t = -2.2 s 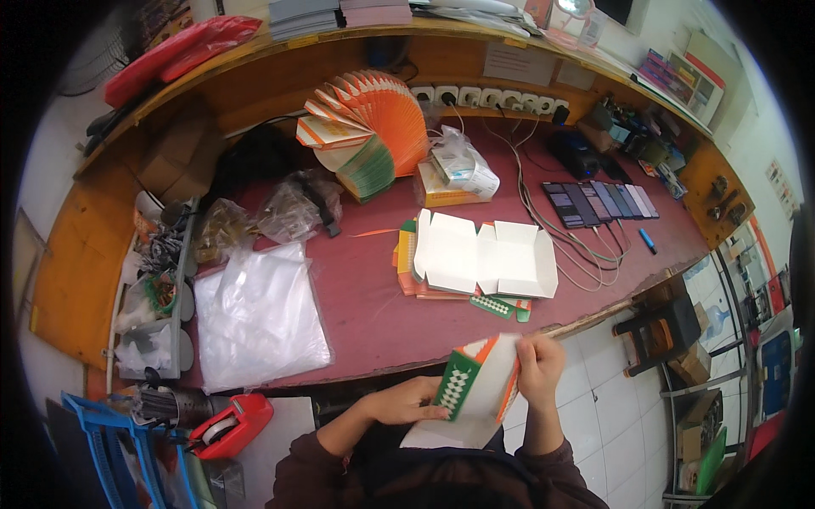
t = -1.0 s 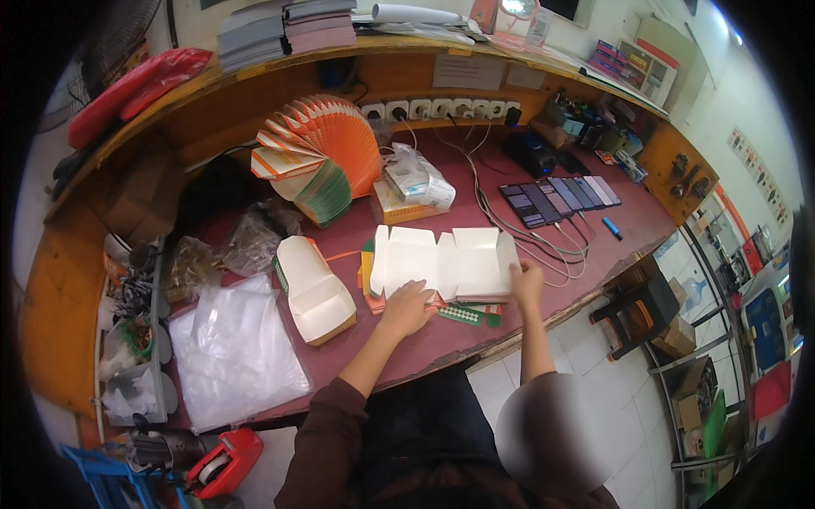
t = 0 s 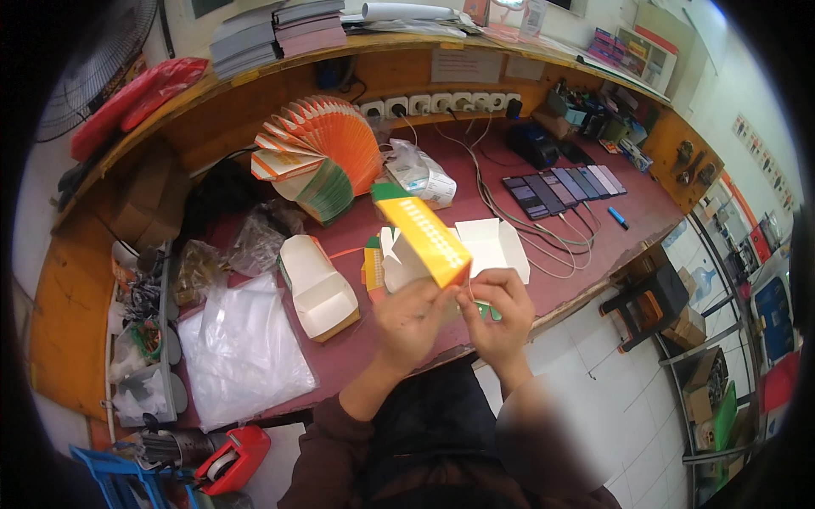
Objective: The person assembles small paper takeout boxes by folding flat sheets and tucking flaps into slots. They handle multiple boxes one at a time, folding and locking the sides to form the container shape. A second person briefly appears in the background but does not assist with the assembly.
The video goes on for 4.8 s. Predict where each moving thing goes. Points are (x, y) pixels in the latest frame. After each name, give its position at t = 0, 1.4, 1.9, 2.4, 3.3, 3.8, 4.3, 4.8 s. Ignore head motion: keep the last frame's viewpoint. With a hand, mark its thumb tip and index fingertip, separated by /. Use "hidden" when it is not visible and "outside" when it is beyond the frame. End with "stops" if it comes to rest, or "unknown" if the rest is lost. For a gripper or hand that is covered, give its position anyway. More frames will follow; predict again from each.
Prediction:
orange, green and white paper takeout box: (427, 247) (428, 263) (402, 285) (413, 309) (391, 314) (424, 260) (444, 307) (420, 327)
left hand: (444, 287)/(442, 281) (481, 309)/(468, 301) (454, 300)/(437, 271) (477, 328)/(466, 302) (473, 310)/(475, 293) (403, 281)/(422, 261) (448, 292)/(442, 279) (449, 318)/(445, 318)
right hand: (468, 289)/(473, 284) (500, 276)/(498, 271) (453, 327)/(457, 284) (488, 291)/(490, 288) (488, 297)/(491, 291) (470, 306)/(462, 272) (480, 295)/(487, 288) (471, 301)/(475, 299)

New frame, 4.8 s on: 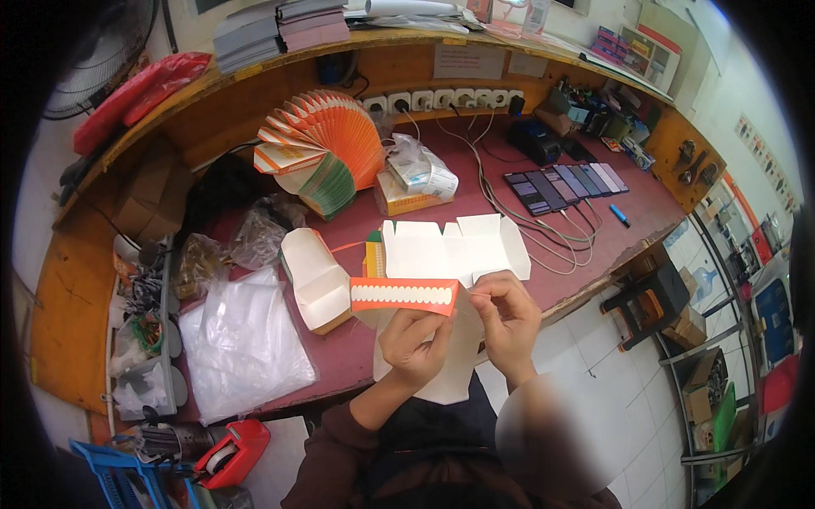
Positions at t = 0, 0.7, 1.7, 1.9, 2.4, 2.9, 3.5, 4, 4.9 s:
orange, green and white paper takeout box: (420, 318) (419, 304) (415, 267) (384, 285) (394, 311) (397, 283) (401, 301) (377, 267) (394, 414)
left hand: (449, 311)/(446, 311) (451, 298)/(453, 295) (384, 264)/(396, 245) (444, 288)/(433, 263) (424, 306)/(416, 272) (428, 288)/(420, 274) (448, 291)/(445, 276) (432, 297)/(434, 283) (407, 372)/(394, 380)
right hand: (471, 294)/(476, 292) (480, 286)/(483, 281) (479, 294)/(488, 277) (477, 293)/(479, 286) (469, 299)/(470, 289) (468, 298)/(464, 262) (473, 286)/(476, 288) (431, 320)/(439, 278) (429, 389)/(440, 391)

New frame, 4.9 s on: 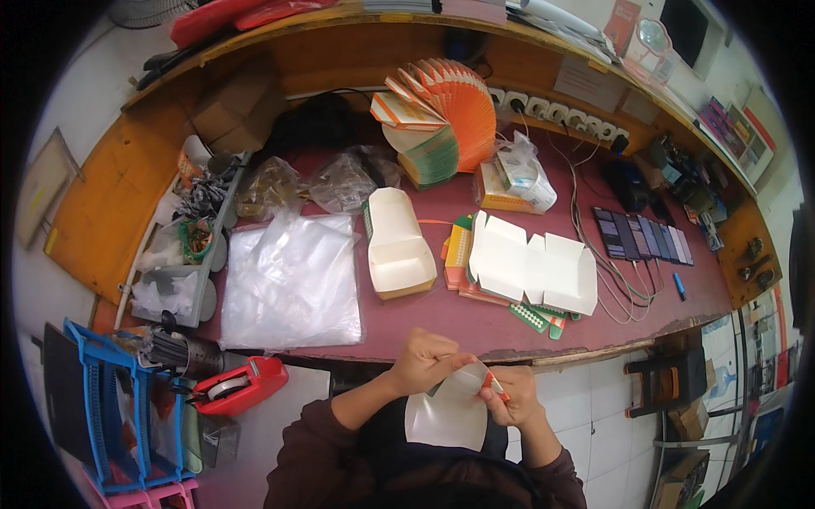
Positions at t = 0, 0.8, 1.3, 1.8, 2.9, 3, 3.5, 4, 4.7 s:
orange, green and white paper takeout box: (451, 405) (429, 278) (389, 225) (397, 232) (415, 231) stops
orange, green and white paper takeout box: (532, 266) (532, 266) (532, 266) (532, 266) (540, 260) (550, 253) (594, 237) (645, 285) (628, 268)
left hand: (469, 365)/(449, 369) (387, 283)/(392, 280) (367, 274)/(356, 247) (372, 262)/(364, 244) (505, 305)/(509, 278) (508, 308)/(509, 281) (524, 267)/(526, 255) (549, 321)/(557, 303) (511, 286)/(501, 266)
right hand: (480, 389)/(488, 394) (461, 312)/(465, 297) (420, 253)/(435, 235) (420, 257)/(433, 240) (592, 279)/(595, 281) (600, 269)/(600, 271) (537, 294)/(550, 267) (563, 319)/(572, 317) (526, 328)/(540, 286)

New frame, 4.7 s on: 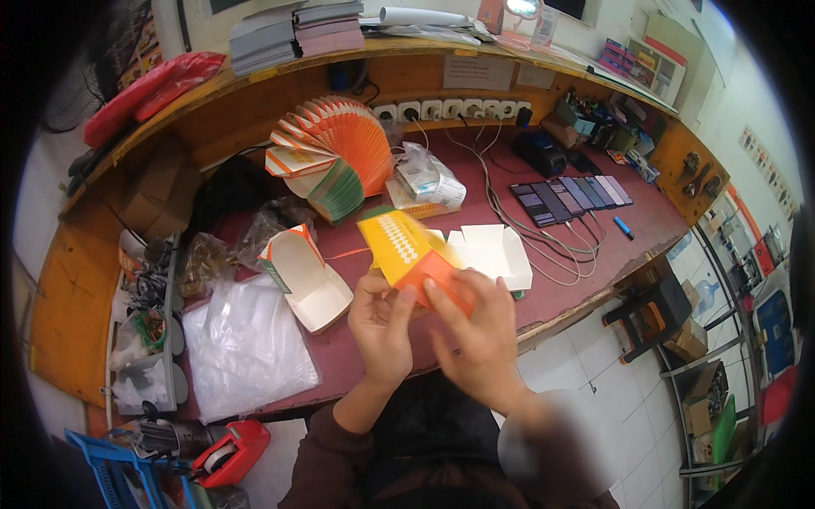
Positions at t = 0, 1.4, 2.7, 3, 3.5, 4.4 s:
orange, green and white paper takeout box: (415, 258) (381, 284) (387, 321) (365, 300) (428, 291) (413, 304)
left hand: (412, 294)/(398, 279) (439, 302)/(427, 276) (456, 315)/(457, 304) (436, 304)/(436, 279) (421, 300)/(434, 270) (445, 319)/(434, 295)
right hand: (448, 326)/(440, 285) (449, 322)/(448, 296) (476, 312)/(478, 303) (452, 331)/(449, 290) (481, 302)/(479, 286) (443, 332)/(446, 302)

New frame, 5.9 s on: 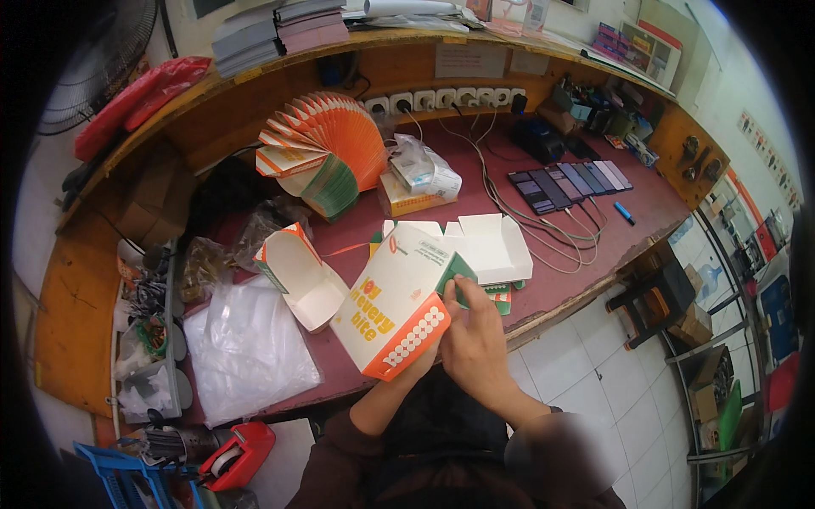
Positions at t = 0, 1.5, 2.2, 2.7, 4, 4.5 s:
orange, green and white paper takeout box: (399, 302) (398, 286) (433, 407) (419, 411) (305, 284) (305, 297)
left hand: (446, 306)/(428, 283) (446, 329)/(450, 317) (446, 378)/(418, 362) (440, 385)/(447, 364) (299, 306)/(275, 288) (351, 329)/(331, 314)
right hand: (454, 324)/(448, 285) (446, 324)/(459, 268) (444, 370)/(448, 366) (458, 355)/(482, 361) (336, 282)/(342, 264) (523, 273)/(540, 254)

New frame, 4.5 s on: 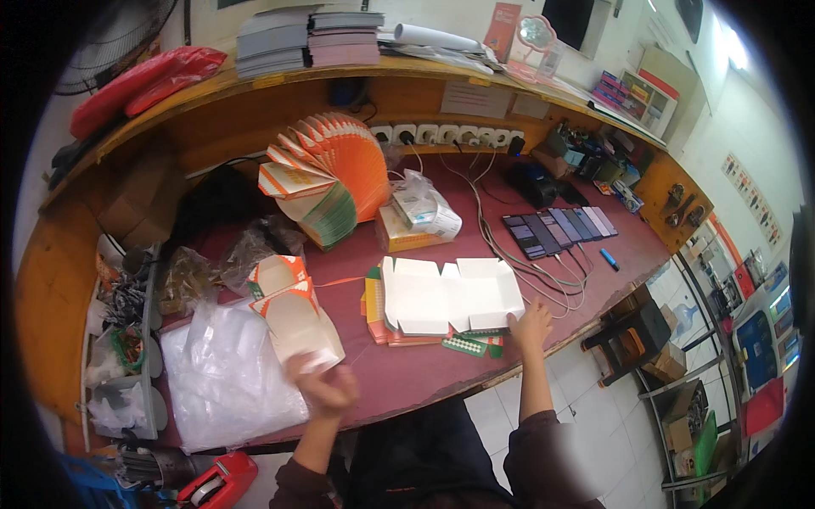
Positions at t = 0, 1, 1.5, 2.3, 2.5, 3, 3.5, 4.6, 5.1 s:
orange, green and white paper takeout box: (452, 295) (440, 281) (456, 348) (447, 343) (427, 352) (431, 333) (416, 358) (397, 367) (373, 340)
left hand: (347, 367)/(329, 351) (452, 316)/(446, 314) (493, 375)/(492, 356) (477, 358)/(468, 333) (492, 365)/(487, 353) (481, 357)/(469, 331) (475, 361)/(460, 337) (480, 371)/(482, 351) (461, 359)/(461, 334)
right hand: (513, 316)/(531, 299) (494, 323)/(497, 313) (504, 365)/(512, 358) (504, 338)/(504, 323) (503, 334)/(495, 331) (485, 352)/(493, 337) (482, 354)/(488, 344) (491, 362)/(500, 357) (462, 377)/(464, 352)

